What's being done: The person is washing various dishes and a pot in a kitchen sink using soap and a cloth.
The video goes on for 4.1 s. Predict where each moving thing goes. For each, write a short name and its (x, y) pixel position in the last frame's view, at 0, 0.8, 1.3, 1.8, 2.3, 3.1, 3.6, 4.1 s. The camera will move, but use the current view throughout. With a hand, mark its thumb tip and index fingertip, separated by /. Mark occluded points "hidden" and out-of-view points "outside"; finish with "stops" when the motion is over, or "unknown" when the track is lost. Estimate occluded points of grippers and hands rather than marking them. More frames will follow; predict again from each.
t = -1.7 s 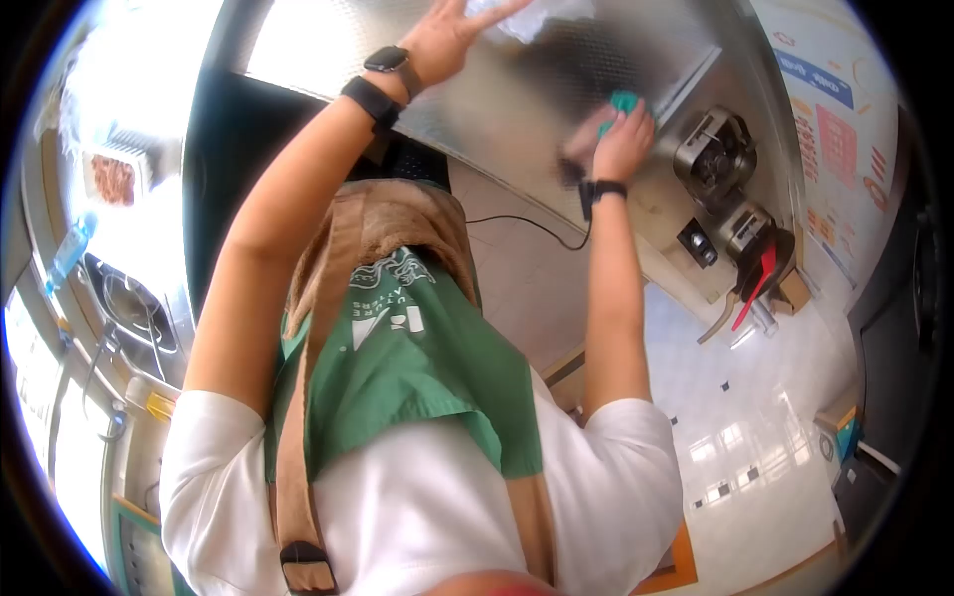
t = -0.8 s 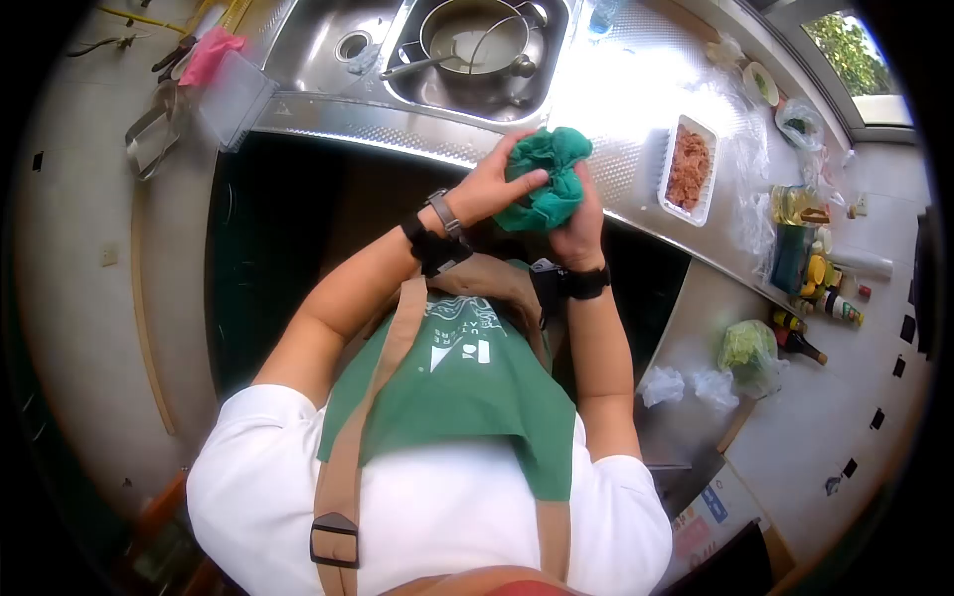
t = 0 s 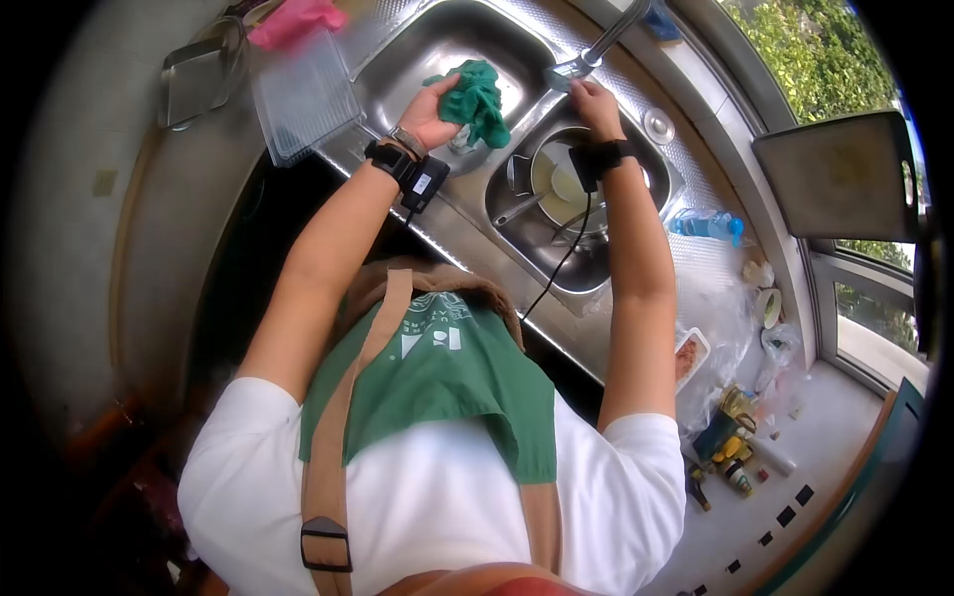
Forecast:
green cloth: (474, 100) (465, 50) (478, 69) (453, 86) (464, 111) (465, 82) (478, 53) (462, 60)
left hand: (455, 69)/(473, 71) (463, 43)/(473, 43) (462, 56)/(460, 52) (463, 57)/(473, 67) (469, 64)/(464, 73) (469, 63)/(472, 70) (470, 19)/(482, 20) (458, 34)/(471, 38)
right hand: (572, 80)/(571, 81) (483, 50)/(483, 50) (502, 62)/(509, 63) (453, 57)/(461, 59) (482, 74)/(478, 81) (471, 57)/(487, 50) (458, 80)/(482, 79) (494, 48)/(486, 45)

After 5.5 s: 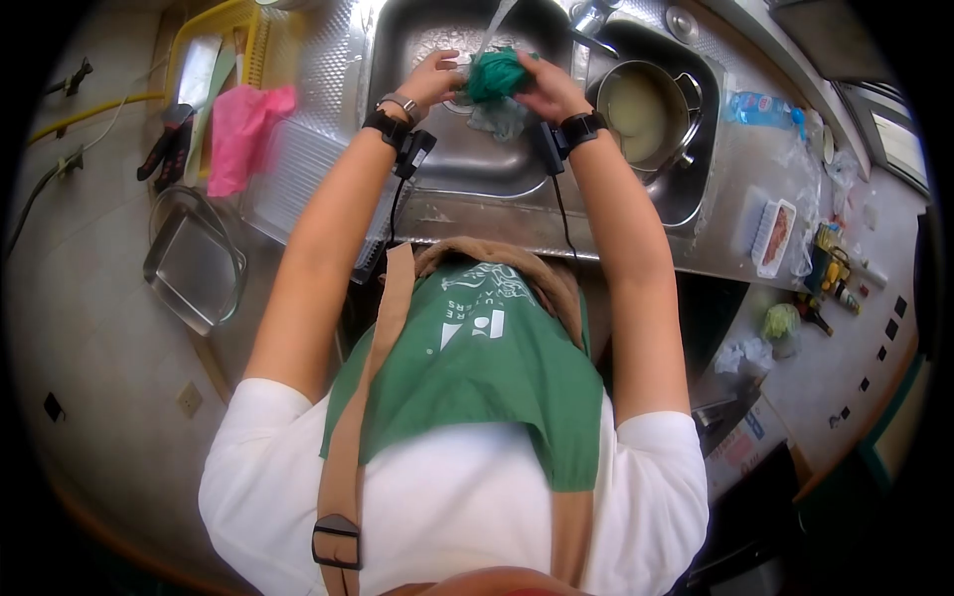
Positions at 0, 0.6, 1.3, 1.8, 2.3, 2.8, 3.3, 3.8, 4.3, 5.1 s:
green cloth: (496, 76) (469, 81) (461, 62) (481, 78) (481, 106) (476, 82) (482, 79) (461, 68) (465, 70) (479, 68)
left hand: (465, 70)/(462, 58) (447, 37)/(440, 32) (430, 24)/(413, 16) (469, 46)/(495, 56) (475, 62)/(484, 82) (454, 55)/(445, 49) (453, 31)/(471, 49) (447, 62)/(437, 28) (426, 63)/(391, 56) (441, 77)/(435, 73)
right hand: (514, 55)/(507, 52) (521, 95)/(524, 77) (509, 52)/(508, 50) (492, 51)/(498, 41) (478, 62)/(484, 71) (489, 54)/(495, 70) (511, 58)/(522, 57) (493, 51)/(474, 59) (518, 27)/(511, 24) (512, 30)/(499, 30)

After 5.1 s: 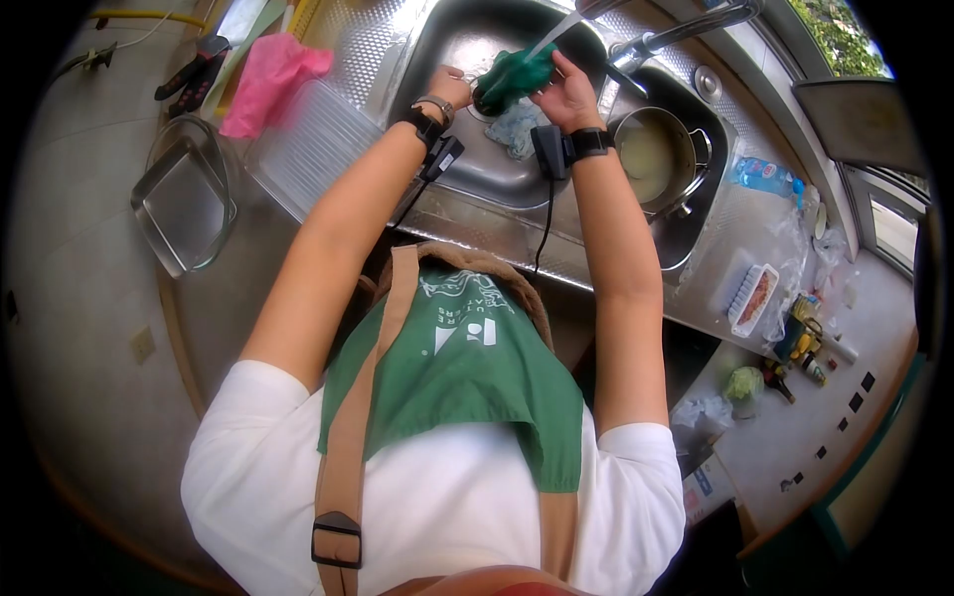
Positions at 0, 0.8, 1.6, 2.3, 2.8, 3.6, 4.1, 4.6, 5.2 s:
green cloth: (514, 77) (507, 113) (518, 76) (516, 91) (507, 81) (510, 80) (505, 79) (509, 66) (527, 76)
left hand: (475, 78)/(470, 73) (521, 73)/(529, 87) (472, 41)/(462, 33) (510, 78)/(508, 81) (514, 69)/(517, 71) (507, 50)/(507, 54) (497, 26)/(497, 29) (515, 7)/(520, 3) (502, 53)/(500, 51)
right hand: (557, 49)/(544, 46) (516, 72)/(523, 74) (550, 74)/(558, 58) (544, 70)/(539, 61) (530, 56)/(529, 55) (541, 54)/(546, 51) (539, 80)/(538, 64) (523, 81)/(524, 62) (563, 55)/(566, 46)

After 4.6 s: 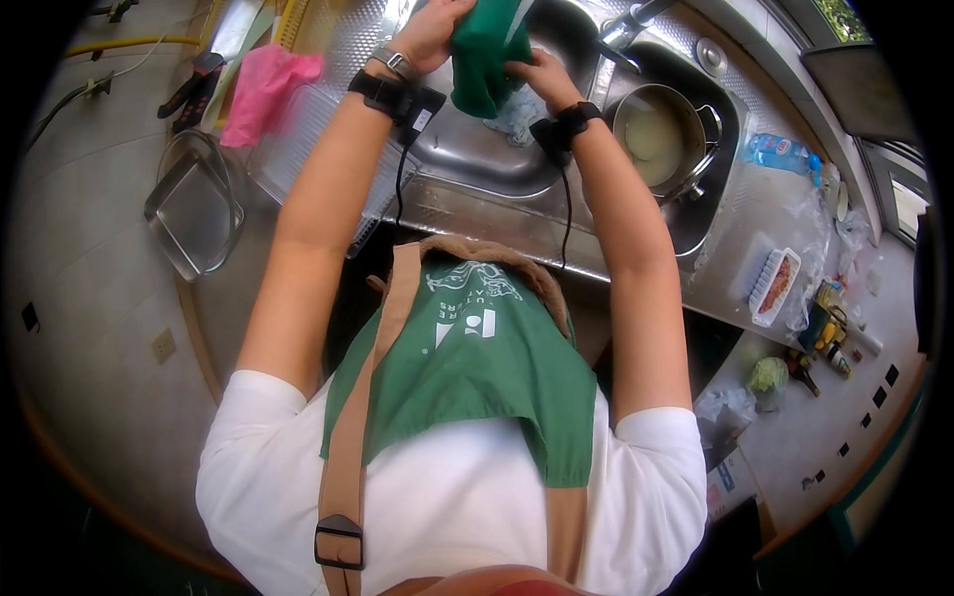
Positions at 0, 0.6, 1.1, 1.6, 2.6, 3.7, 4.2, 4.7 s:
green cloth: (489, 52) (511, 61) (491, 69) (500, 88) (502, 56) (502, 79) (506, 59) (494, 79)
left hand: outside (481, 40)/(482, 39) (476, 36)/(488, 36) (510, 64)/(527, 74) (488, 44)/(492, 19) (487, 36)/(486, 41) (470, 47)/(463, 42) (493, 39)/(484, 27)
right hand: (509, 66)/(510, 47) (544, 35)/(548, 27) (522, 41)/(509, 46) (498, 69)/(512, 62) (540, 54)/(539, 53) (515, 33)/(500, 42) (554, 29)/(547, 39) (520, 53)/(516, 47)

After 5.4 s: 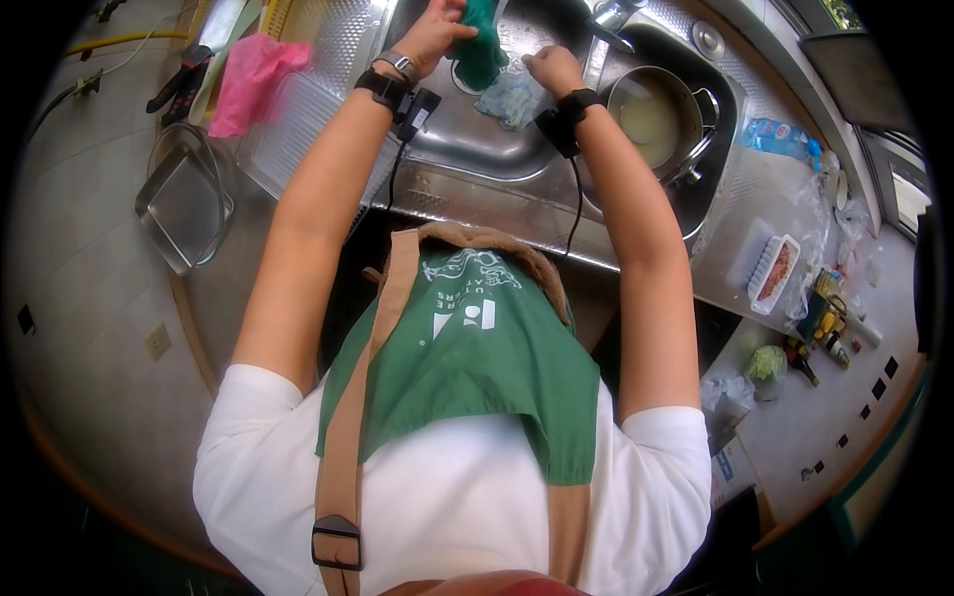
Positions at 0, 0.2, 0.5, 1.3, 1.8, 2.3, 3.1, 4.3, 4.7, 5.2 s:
green cloth: (477, 42) (482, 41) (483, 45) (475, 49) (493, 50) (485, 39) (486, 31) (498, 50) (511, 41) (473, 38)
left hand: (476, 28)/(468, 5) (480, 32)/(480, 4) (449, 11)/(447, 5) (488, 28)/(509, 36) (490, 32)/(488, 40) (449, 19)/(441, 11) (451, 16)/(445, 17) (479, 55)/(483, 39) (496, 21)/(498, 19) outside/(483, 5)
right hand: (517, 59)/(529, 56) (494, 53)/(507, 20) (535, 17)/(529, 19) (482, 39)/(492, 23) (497, 40)/(493, 56) (512, 24)/(513, 27) (514, 1)/(502, 3) outside (535, 27)/(543, 25) (526, 19)/(533, 32)

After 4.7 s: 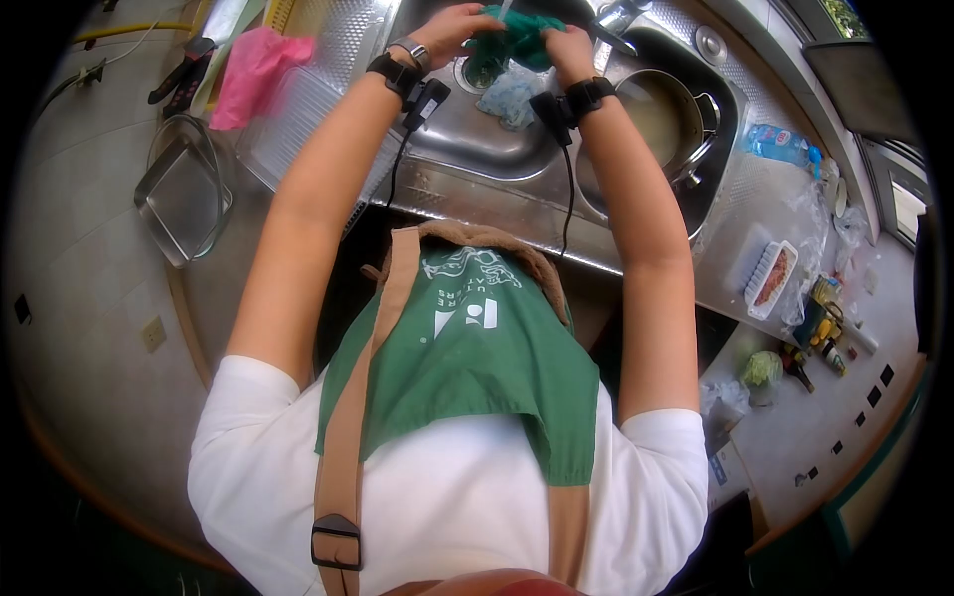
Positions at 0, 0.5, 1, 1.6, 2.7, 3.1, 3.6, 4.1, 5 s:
green cloth: (516, 40) (479, 36) (483, 52) (513, 81) (512, 122) (519, 122) (528, 123) (496, 92) (522, 56)
left hand: (502, 20)/(504, 19) outside/(489, 3) (486, 27)/(510, 32) (522, 46)/(504, 72) (531, 126)/(527, 116) (522, 97)/(526, 81) (516, 88)/(525, 77) (477, 92)/(485, 55) (461, 63)/(465, 25)
right hand: (540, 28)/(548, 26) (531, 19)/(538, 32) (479, 41)/(488, 26) (511, 50)/(502, 63) (528, 93)/(507, 68) (508, 109)/(512, 96) (503, 115)/(513, 113) (483, 101)/(500, 80) (604, 55)/(592, 47)

